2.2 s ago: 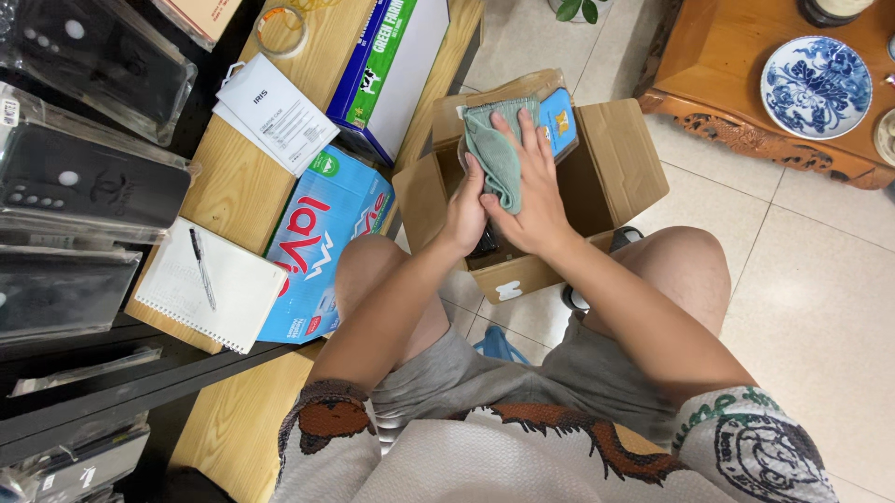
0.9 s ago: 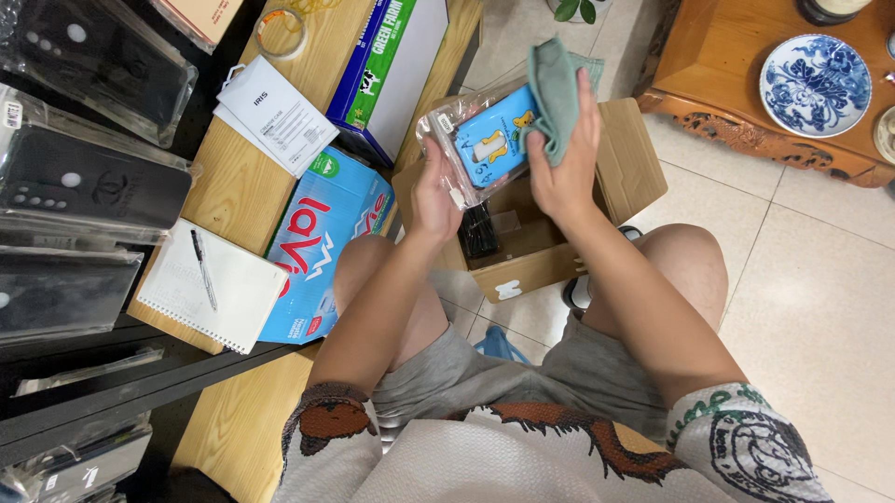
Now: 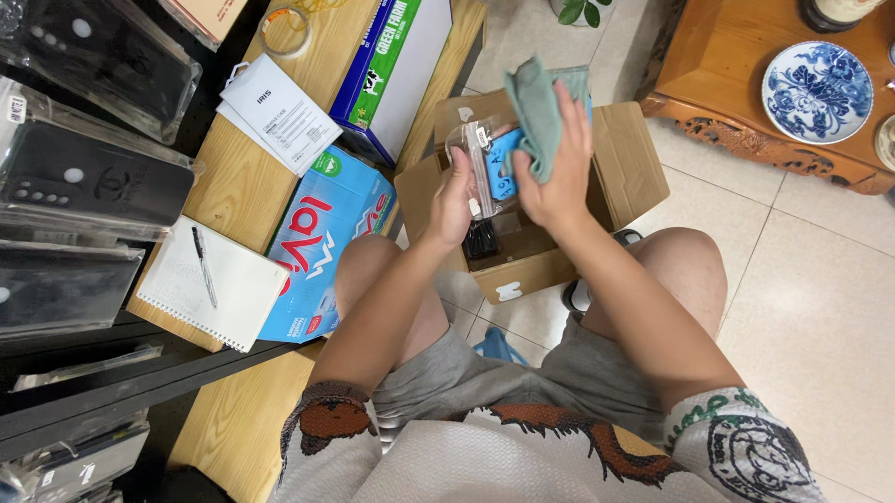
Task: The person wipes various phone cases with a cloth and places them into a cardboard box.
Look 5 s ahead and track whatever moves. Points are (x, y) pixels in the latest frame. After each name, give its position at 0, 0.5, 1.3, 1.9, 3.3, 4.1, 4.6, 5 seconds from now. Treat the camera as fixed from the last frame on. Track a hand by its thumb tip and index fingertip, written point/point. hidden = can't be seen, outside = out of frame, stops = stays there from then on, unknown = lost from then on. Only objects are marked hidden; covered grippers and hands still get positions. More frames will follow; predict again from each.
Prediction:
green cleaning cloth: (538, 109) (622, 80) (604, 75) (504, 137) (631, 89) (582, 145) (583, 150) (599, 133)
blue cartoon phone case in clear bag: (501, 156) (513, 130) (510, 129) (556, 119) (499, 126) (535, 92) (534, 91) (547, 84)
left hand: (456, 151)/(486, 163) (439, 148)/(458, 141) (425, 141)/(463, 127) (452, 153)/(474, 142) (420, 150)/(453, 127) (530, 207)/(530, 141) (503, 168)/(495, 151) (461, 146)/(478, 129)
right hand: (513, 159)/(530, 100) (588, 127)/(595, 95) (581, 107)/(583, 76) (490, 186)/(497, 122) (657, 89)/(634, 83) (556, 126)/(564, 115) (556, 127)/(565, 123) (570, 118)/(583, 111)

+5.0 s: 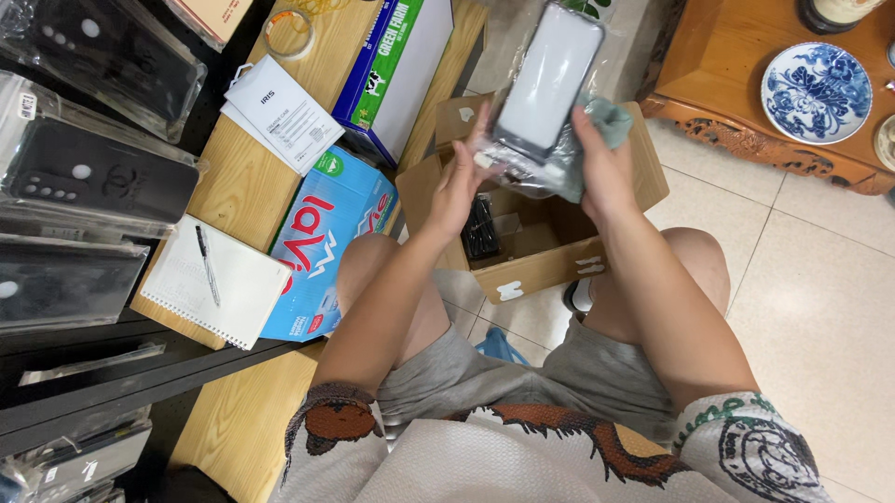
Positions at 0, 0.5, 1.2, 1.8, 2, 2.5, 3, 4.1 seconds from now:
green cleaning cloth: (600, 133) (595, 139) (613, 97) (568, 96) (634, 79) (496, 153) (616, 90) (484, 163)
blue cartoon phone case in clear bag: (548, 84) (536, 98) (509, 96) (522, 171) (549, 151) (556, 138) (536, 155) (534, 108)
left hand: (463, 145)/(481, 129) (501, 165)/(501, 143) (438, 141)/(463, 121) (473, 162)/(508, 142) (474, 162)/(509, 145) (475, 154)/(516, 152) (461, 151)/(505, 152) (465, 156)/(475, 151)
right hand: (572, 118)/(584, 111) (572, 128)/(581, 120) (592, 129)/(616, 106) (551, 139)/(568, 83) (633, 90)/(621, 71) (498, 187)/(508, 133) (598, 97)/(599, 78) (464, 205)/(466, 153)

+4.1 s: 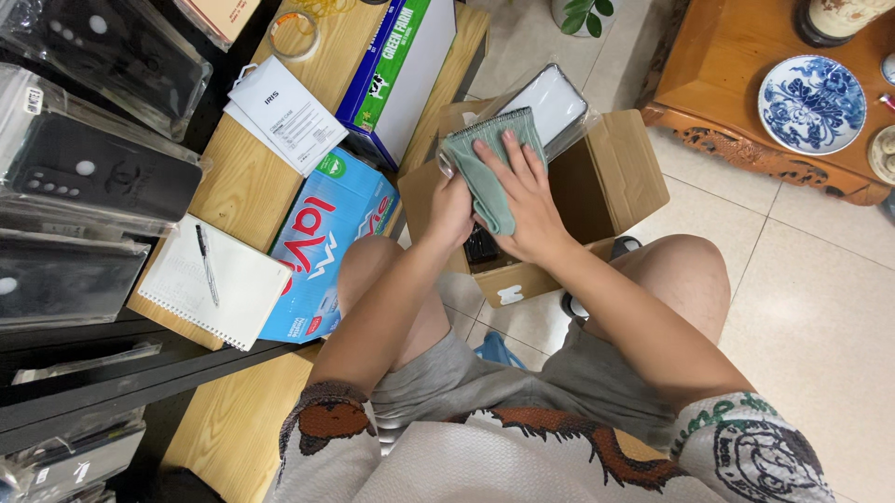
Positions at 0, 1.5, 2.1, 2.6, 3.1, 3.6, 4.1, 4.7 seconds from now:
green cleaning cloth: (489, 165) (632, 76) (558, 112) (658, 99) (591, 173) (534, 190) (514, 209) (502, 212)
blue cartoon phone case in clear bag: (538, 112) (523, 130) (510, 165) (530, 144) (498, 154) (501, 109) (326, 123) (280, 100)
left hand: (469, 158)/(478, 153) (462, 149)/(472, 152) (463, 153)/(483, 164) (442, 144)/(458, 139) (404, 133)/(420, 160) (411, 149)/(437, 144) (330, 129)/(313, 138) (412, 207)/(393, 183)
right hand: (469, 206)/(472, 155) (600, 117)/(609, 85) (530, 164)/(542, 99) (674, 93)/(674, 79) (595, 137)/(596, 114) (535, 159)/(539, 150) (517, 171)/(517, 170) (514, 202)/(506, 174)

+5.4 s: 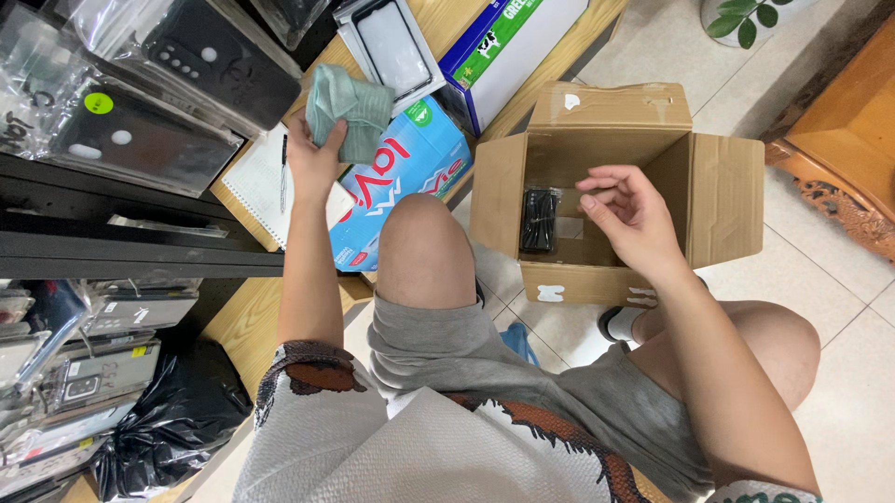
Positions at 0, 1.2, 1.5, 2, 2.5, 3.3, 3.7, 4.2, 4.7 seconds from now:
stack of packaged phone cases: (393, 61) (393, 61) (393, 61) (393, 61) (393, 61) (393, 61) (393, 61) (391, 55) (528, 52)
yellow rubber band: hidden hidden hidden hidden (618, 164) (729, 179) (696, 180) (668, 188) (650, 190)
left hand: (345, 127)/(327, 117) (469, 19)/outside (464, 15)/outside outside (549, 177)/(601, 154) (376, 142)/(359, 110) (388, 123)/(366, 104) (392, 109)/(394, 53) (492, 127)/(471, 90)
right hand: (584, 199)/(591, 173) (572, 203)/(568, 201) (575, 200)/(571, 197) (580, 195)/(576, 192) (625, 164)/(606, 164) (715, 186)/(716, 139) (680, 181)/(694, 140) (654, 187)/(661, 161) (636, 173)/(621, 147)

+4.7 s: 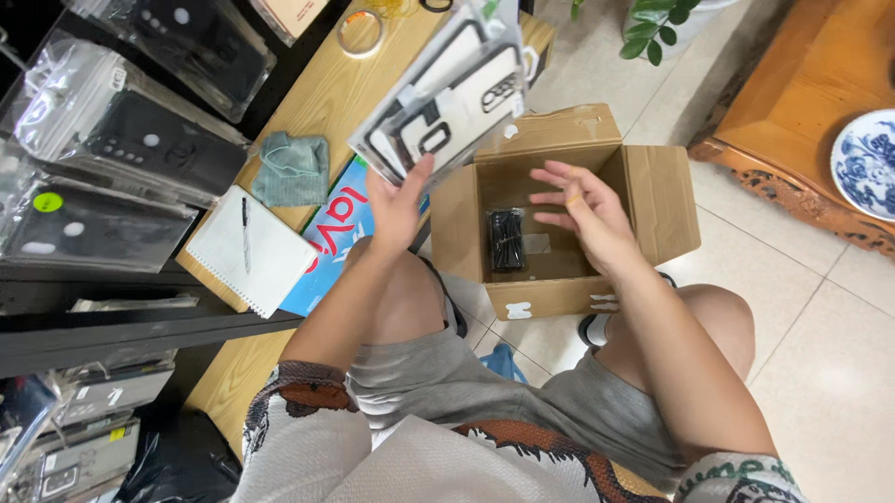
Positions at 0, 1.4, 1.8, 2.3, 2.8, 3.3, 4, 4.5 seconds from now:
stack of packaged phone cases: (445, 95) (522, 191) (516, 193) (525, 194) (526, 180) (524, 174) (536, 173) (536, 174)
yellow rubber band: (580, 200) (553, 239) (556, 234) (566, 233) (581, 214) (571, 218) stops
left hand: (431, 162)/(405, 132) (523, 210)/(516, 144) (535, 206)/(526, 160) (543, 203)/(530, 156) (552, 217)/(512, 145) (549, 217)/(510, 147) (546, 218)/(512, 146) (555, 221)/(513, 149)
right hand: (564, 187)/(550, 165) (505, 241)/(536, 160) (505, 239)/(528, 157) (515, 247)/(531, 169) (537, 198)/(548, 168) (531, 194)/(545, 172) (530, 201)/(558, 170) (544, 183)/(555, 176)

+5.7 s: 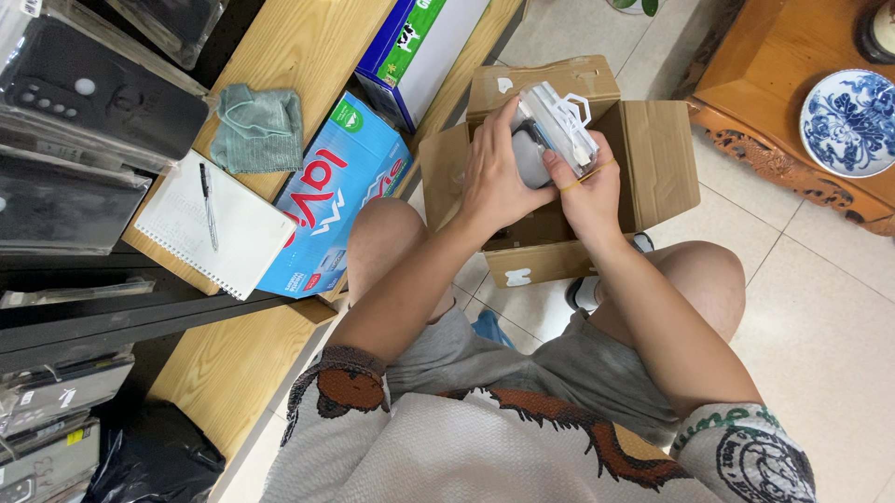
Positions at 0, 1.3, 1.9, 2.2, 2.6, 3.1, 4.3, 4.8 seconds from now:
stack of packaged phone cases: (551, 136) (550, 137) (552, 144) (555, 147) (561, 144) (554, 166) (551, 227) (554, 225)
yellow rubber band: (587, 176) (586, 190) (585, 206) (582, 210) (587, 200) (615, 182) (573, 230) (569, 236)
left hand: (557, 186)/(518, 98) (559, 174)/(512, 94) (556, 177)/(513, 99) (547, 178)/(513, 103) (550, 167)/(513, 106) (520, 143)/(527, 102) (533, 235)/(568, 205) (535, 238)/(570, 210)
right hand: (545, 153)/(563, 142) (544, 165)/(567, 143) (529, 185)/(574, 140) (522, 186)/(572, 143) (548, 170)/(586, 147) (563, 163)/(585, 119) (553, 261)/(556, 194) (551, 263)/(552, 213)

